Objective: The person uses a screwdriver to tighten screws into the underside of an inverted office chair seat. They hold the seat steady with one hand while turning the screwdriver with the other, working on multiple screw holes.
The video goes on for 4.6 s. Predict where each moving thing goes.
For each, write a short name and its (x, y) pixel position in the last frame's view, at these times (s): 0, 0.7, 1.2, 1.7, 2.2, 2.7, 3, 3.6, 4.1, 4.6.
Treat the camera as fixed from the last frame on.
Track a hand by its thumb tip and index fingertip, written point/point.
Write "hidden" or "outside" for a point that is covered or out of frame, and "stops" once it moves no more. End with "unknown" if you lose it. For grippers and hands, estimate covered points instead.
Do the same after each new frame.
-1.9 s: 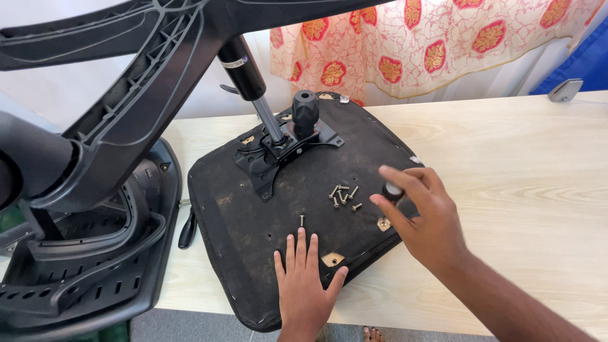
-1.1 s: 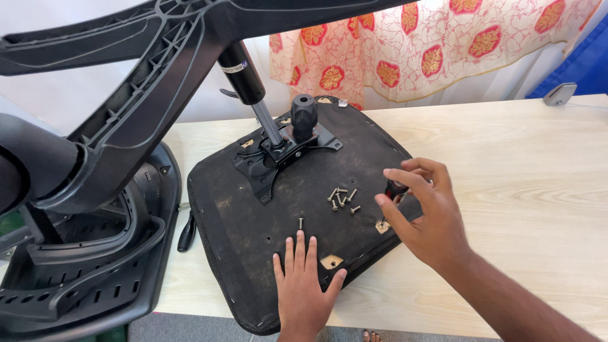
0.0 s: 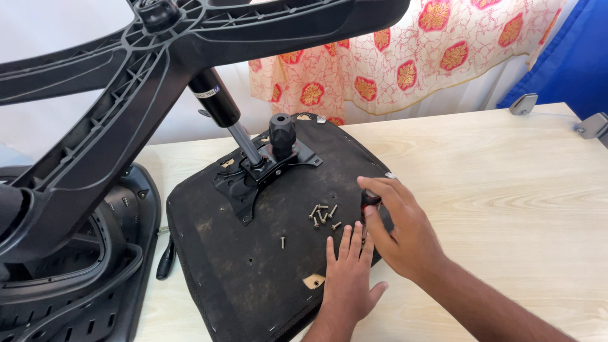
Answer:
left hand: (385, 287)/(367, 233) (369, 286)/(373, 238) (365, 285)/(371, 239) (366, 283)/(373, 236) (355, 277)/(373, 238) (360, 278)/(374, 235) (358, 279)/(373, 236) (364, 285)/(373, 236) stops
right hand: (368, 209)/(362, 181) (371, 208)/(369, 169) (360, 214)/(355, 182) (355, 209)/(356, 180) (361, 206)/(363, 175) (368, 210)/(362, 181) (369, 205)/(364, 174) (358, 209)/(360, 178) (367, 204)/(365, 170) (362, 213)/(361, 180)

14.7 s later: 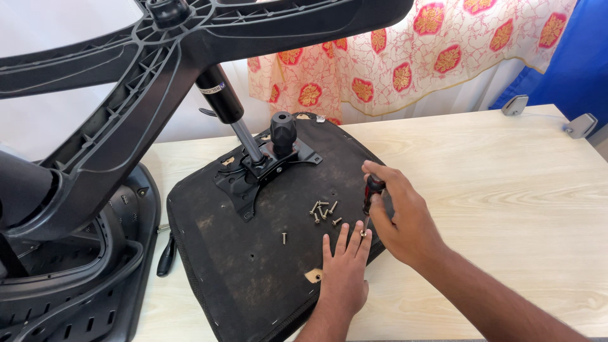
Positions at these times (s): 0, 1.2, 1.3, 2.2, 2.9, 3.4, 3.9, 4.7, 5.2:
right hand: (373, 196)/(367, 164) (366, 203)/(361, 169) (360, 200)/(359, 168) (366, 208)/(358, 170) (366, 203)/(364, 169) (370, 196)/(371, 160) (371, 203)/(368, 165) (360, 209)/(368, 170) (374, 204)/(374, 171)

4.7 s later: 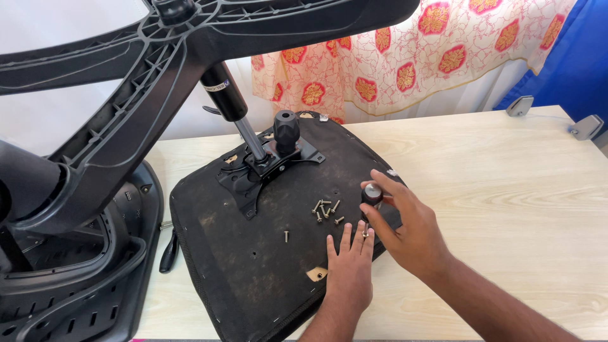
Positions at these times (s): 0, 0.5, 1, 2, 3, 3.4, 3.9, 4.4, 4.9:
black and red screwdriver: (371, 199) (377, 198) (375, 202) (373, 194) (376, 201) (375, 200) (385, 198) (383, 196) (369, 202)
right hand: (365, 209)/(373, 170) (378, 203)/(379, 171) (376, 208)/(371, 178) (372, 201)/(371, 166) (376, 207)/(372, 174) (377, 207)/(373, 173) (388, 197)/(391, 168) (383, 197)/(384, 167) (357, 214)/(359, 183)

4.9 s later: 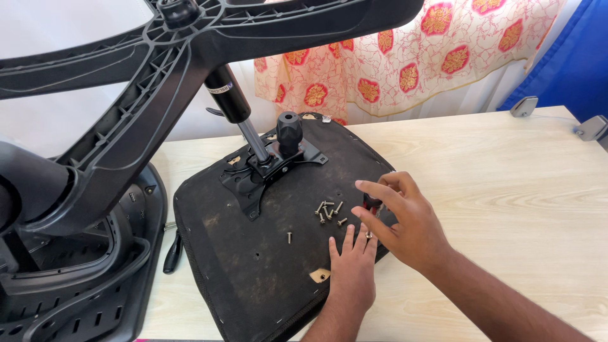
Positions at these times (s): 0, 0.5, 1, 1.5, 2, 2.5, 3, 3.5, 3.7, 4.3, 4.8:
black and red screwdriver: (371, 203) (375, 207) (379, 202) (378, 197) (381, 195) (385, 197) (373, 194) (373, 202) (366, 210) (373, 198) (374, 196)
right hand: (360, 215)/(362, 184) (362, 217)/(364, 182) (370, 211)/(374, 177) (376, 209)/(379, 175) (383, 201)/(381, 166) (387, 201)/(382, 168) (365, 205)/(372, 162) (369, 215)/(368, 172) (359, 224)/(359, 190) (366, 208)/(367, 172) (369, 211)/(371, 173)

